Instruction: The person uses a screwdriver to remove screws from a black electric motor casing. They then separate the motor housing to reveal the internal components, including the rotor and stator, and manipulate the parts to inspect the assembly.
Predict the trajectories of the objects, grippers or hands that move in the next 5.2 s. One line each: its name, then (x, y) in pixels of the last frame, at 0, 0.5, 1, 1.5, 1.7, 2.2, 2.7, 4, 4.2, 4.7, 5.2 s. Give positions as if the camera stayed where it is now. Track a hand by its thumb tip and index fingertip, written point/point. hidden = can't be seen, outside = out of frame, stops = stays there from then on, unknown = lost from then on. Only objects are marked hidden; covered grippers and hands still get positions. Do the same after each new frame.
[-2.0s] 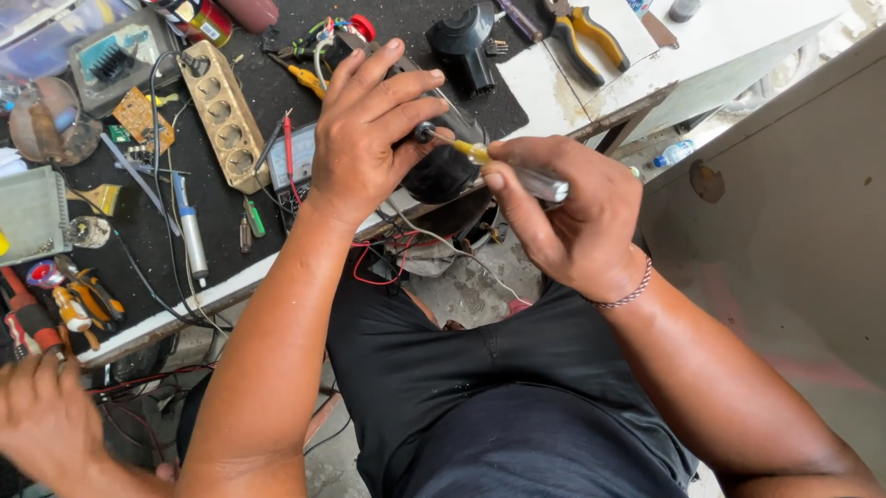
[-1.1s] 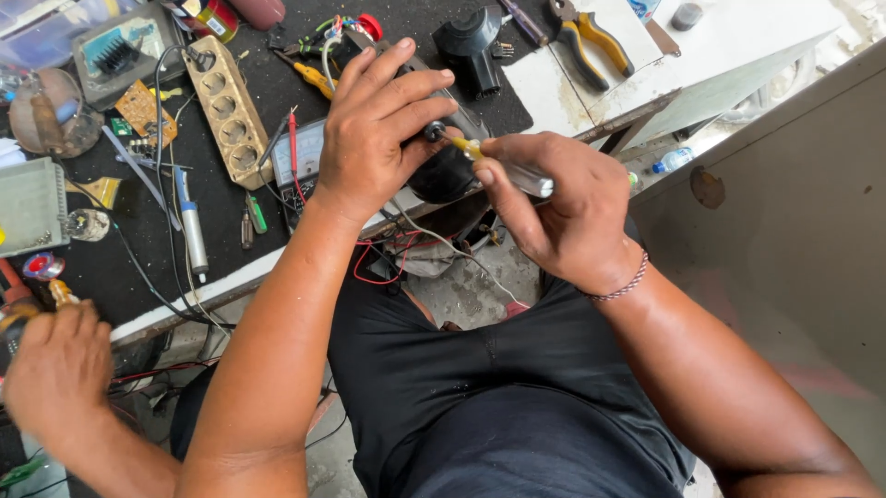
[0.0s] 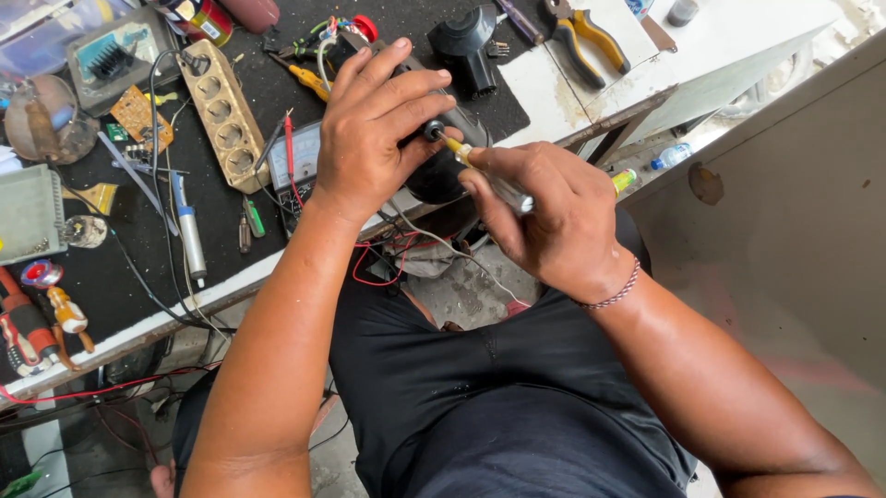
yellow clear-handled screwdriver: (480, 167) (479, 166) (480, 167) (480, 166) (481, 164) (490, 142) (498, 131) (480, 115) (494, 124) (498, 120) (501, 115)
left hand: (454, 130)/(452, 103) (456, 126)/(454, 99) (458, 126)/(455, 98) (458, 124)/(456, 97) (455, 120)/(460, 99) (432, 114)/(462, 92) (448, 111)/(469, 89) (454, 106)/(470, 87) (451, 106)/(471, 85) (459, 100)/(469, 87) (461, 102)/(467, 90)
right hand: (468, 179)/(477, 160) (465, 180)/(473, 159) (466, 183)/(474, 160) (467, 177)/(475, 155) (474, 174)/(475, 151) (484, 155)/(514, 145) (490, 144)/(511, 130) (491, 131)/(470, 116) (483, 138)/(477, 103) (487, 136)/(477, 83) (489, 117)/(522, 123)

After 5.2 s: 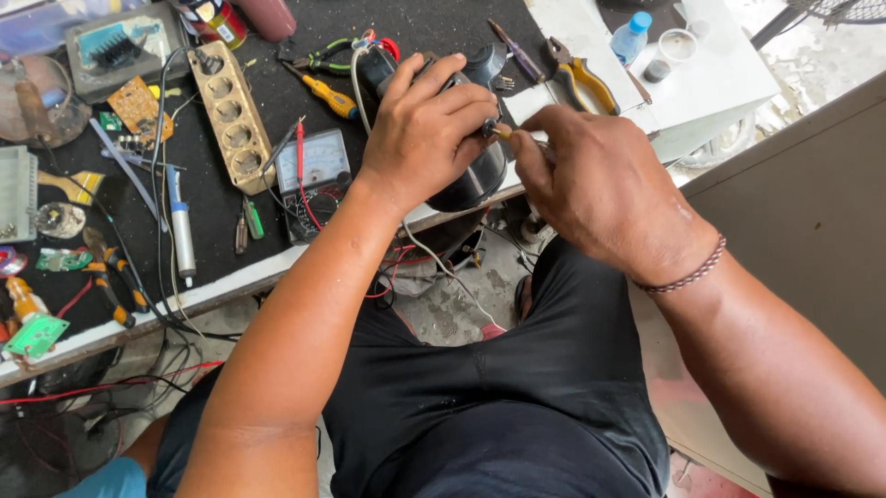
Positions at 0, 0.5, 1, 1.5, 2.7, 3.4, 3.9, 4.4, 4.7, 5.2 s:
black electric motor: (457, 152) (458, 152) (455, 151) (443, 155) (406, 153) (411, 156) (417, 163) (438, 162) (428, 167) (435, 163)
yellow clear-handled screwdriver: (523, 140) (526, 141) (570, 148) (506, 113) (526, 57) (501, 164) (500, 165) (513, 164) (505, 164) (527, 106)
left hand: (482, 125)/(489, 115) (488, 123)/(493, 114) (511, 136)/(506, 107) (484, 134)/(491, 98) (465, 160)/(427, 93) (438, 177)/(387, 82) (435, 191)/(379, 132) (443, 203)/(385, 125) (431, 206)/(400, 139) (471, 216)/(417, 129)
right hand: (514, 140)/(540, 149) (537, 152)/(506, 130) (564, 160)/(562, 133) (465, 139)/(485, 118) (513, 73)/(526, 69) (491, 169)/(491, 178) (476, 188)/(482, 155) (485, 177)/(499, 137) (477, 188)/(490, 140) (535, 107)/(527, 108)

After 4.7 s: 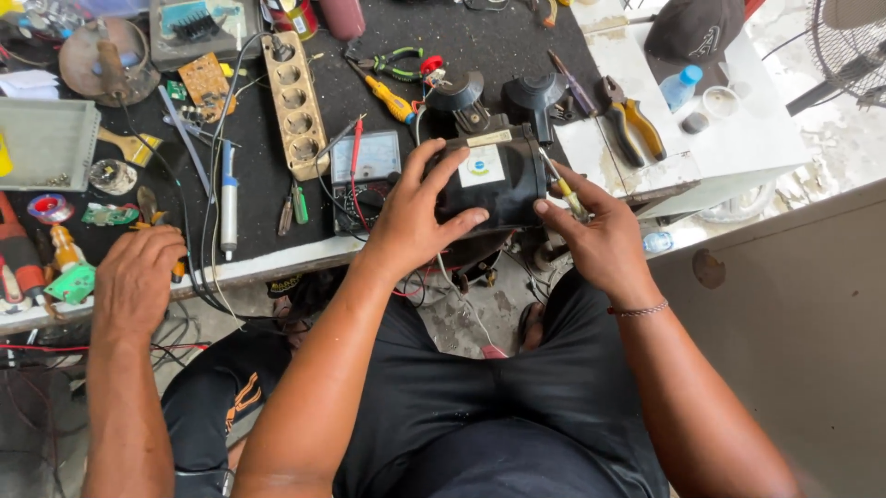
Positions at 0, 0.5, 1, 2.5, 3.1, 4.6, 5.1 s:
black electric motor: (487, 180) (492, 177) (499, 170) (496, 170) (502, 174) stops
yellow clear-handled screwdriver: (565, 188) (588, 137) (537, 47) (522, 63) stops
purple-handled screwdriver: (572, 84) (572, 84) (572, 84) (613, 113) (558, 273) (522, 273) (594, 253)
left hand: (482, 217)/(465, 150) (518, 233)/(481, 143) (533, 233)/(514, 121) (523, 222)/(516, 120) (523, 223)/(530, 120) (525, 222)/(531, 121) (539, 213)/(530, 122)
right hand: (533, 207)/(551, 163) (594, 139)/(583, 139) (539, 52)/(541, 43) (611, 119)/(595, 105) (557, 279)/(544, 256) (522, 260)/(516, 246) (581, 243)/(555, 242)

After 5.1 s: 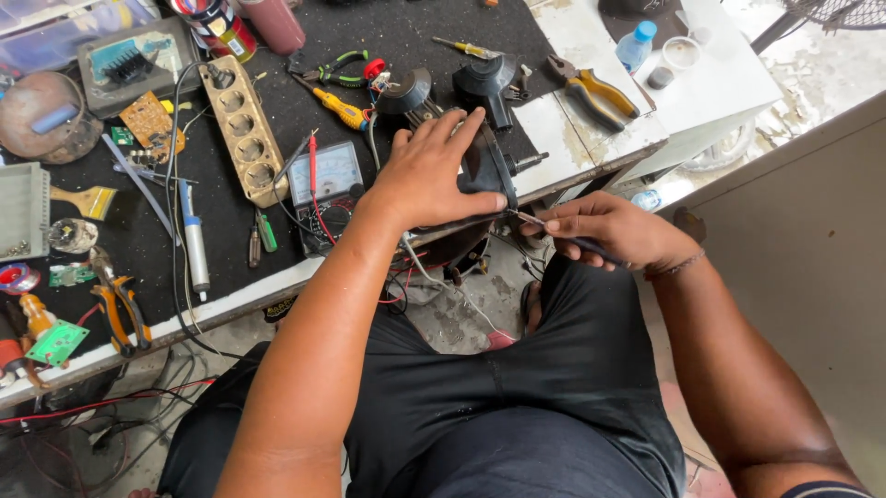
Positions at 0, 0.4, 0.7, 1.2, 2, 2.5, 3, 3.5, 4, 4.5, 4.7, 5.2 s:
purple-handled screwdriver: (565, 237) (564, 238) (582, 240) (541, 174) (542, 148) (540, 167) (535, 179) (537, 203) (520, 216) (491, 242) (487, 233) (463, 217)
left hand: (503, 204)/(480, 111) (505, 183)/(473, 109) (503, 180)/(472, 108) (496, 153)/(476, 103) (493, 160)/(476, 106) (493, 168)/(487, 137) (495, 212)/(494, 143) (491, 204)/(492, 141) (490, 201)/(491, 141) (485, 199)/(490, 139) (481, 198)/(488, 137) (475, 185)/(488, 137)
right hand: (550, 228)/(525, 230) (557, 234)/(522, 221) (577, 232)/(532, 216) (538, 175)/(519, 155) (542, 151)/(508, 143) (534, 165)/(509, 145) (542, 184)/(517, 156) (521, 184)/(510, 147) (518, 221)/(507, 189) (486, 238)/(471, 227) (481, 226)/(472, 218) (457, 208)/(453, 208)

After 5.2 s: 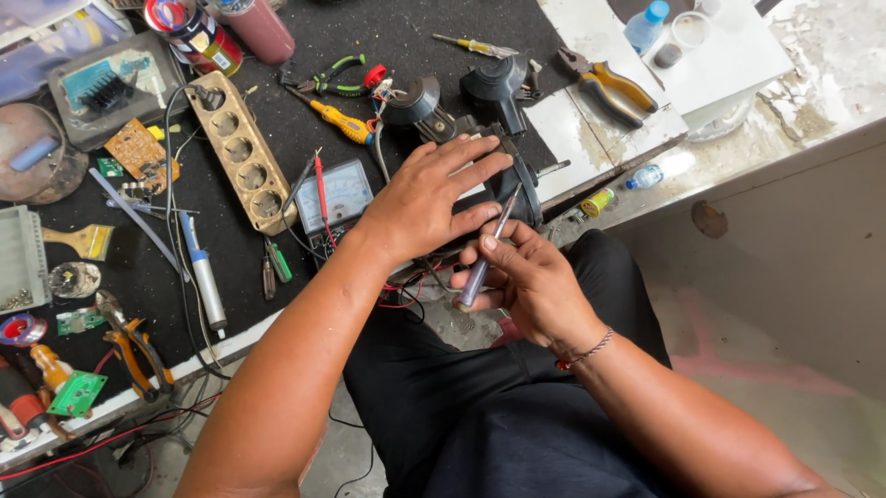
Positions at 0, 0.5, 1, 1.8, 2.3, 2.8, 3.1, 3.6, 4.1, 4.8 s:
purple-handled screwdriver: (490, 246) (495, 242) (546, 239) (588, 243) (600, 253) (569, 222) (565, 224) (575, 181) (599, 202) (582, 162)
left hand: (500, 211)/(510, 158) (495, 201)/(512, 159) (499, 211)/(501, 143) (500, 245)/(476, 126) (499, 247)/(476, 131) (444, 139)/(413, 137) (465, 149)/(433, 142) (470, 175)/(427, 153) (498, 185)/(469, 156) (538, 139)/(559, 86)
right hand: (484, 238)/(478, 235) (497, 227)/(484, 219) (546, 213)/(523, 202) (574, 216)/(546, 195) (587, 232)/(570, 205) (542, 216)/(544, 190) (537, 220)/(537, 213) (553, 201)/(548, 166) (560, 196)/(566, 165) (536, 178)/(539, 144)

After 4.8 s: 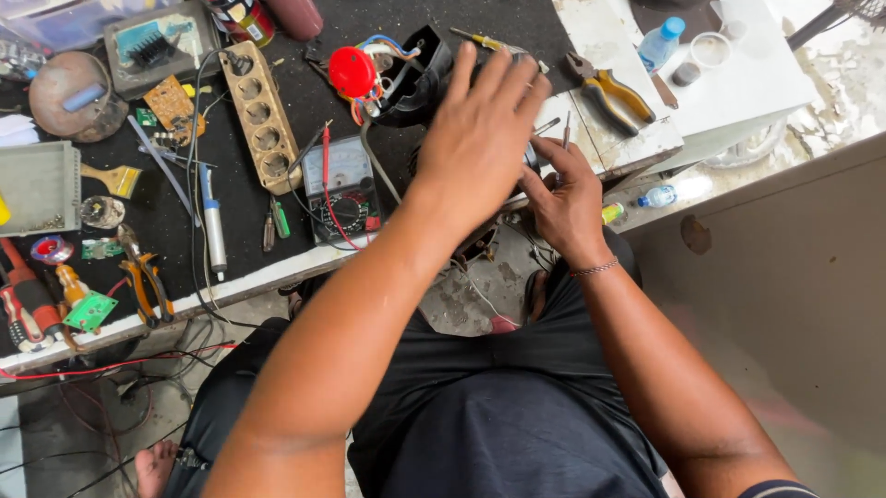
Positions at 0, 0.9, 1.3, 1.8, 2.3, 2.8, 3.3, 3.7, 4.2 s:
black electric motor: (478, 155) (483, 137) (479, 155) (475, 152) (470, 147) (475, 143) (480, 138) stops
purple-handled screwdriver: (562, 155) (578, 186) (543, 194) (548, 195) (549, 180) (551, 165) (506, 224) (491, 214) (493, 216)
left hand: (517, 126)/(541, 79) (473, 181)/(446, 112) (480, 195)/(468, 112) (476, 191)/(464, 103) (472, 184)/(457, 101) (481, 173)/(459, 94) (488, 164)/(455, 90) (488, 160)/(448, 99) (483, 162)/(439, 95)
right hand: (517, 165)/(525, 135) (582, 178)/(561, 159) (548, 199)/(519, 174) (536, 189)/(511, 168) (540, 178)/(498, 161) (553, 175)/(542, 154) (493, 223)/(494, 217) (478, 210)/(485, 206) (485, 205)/(484, 201)

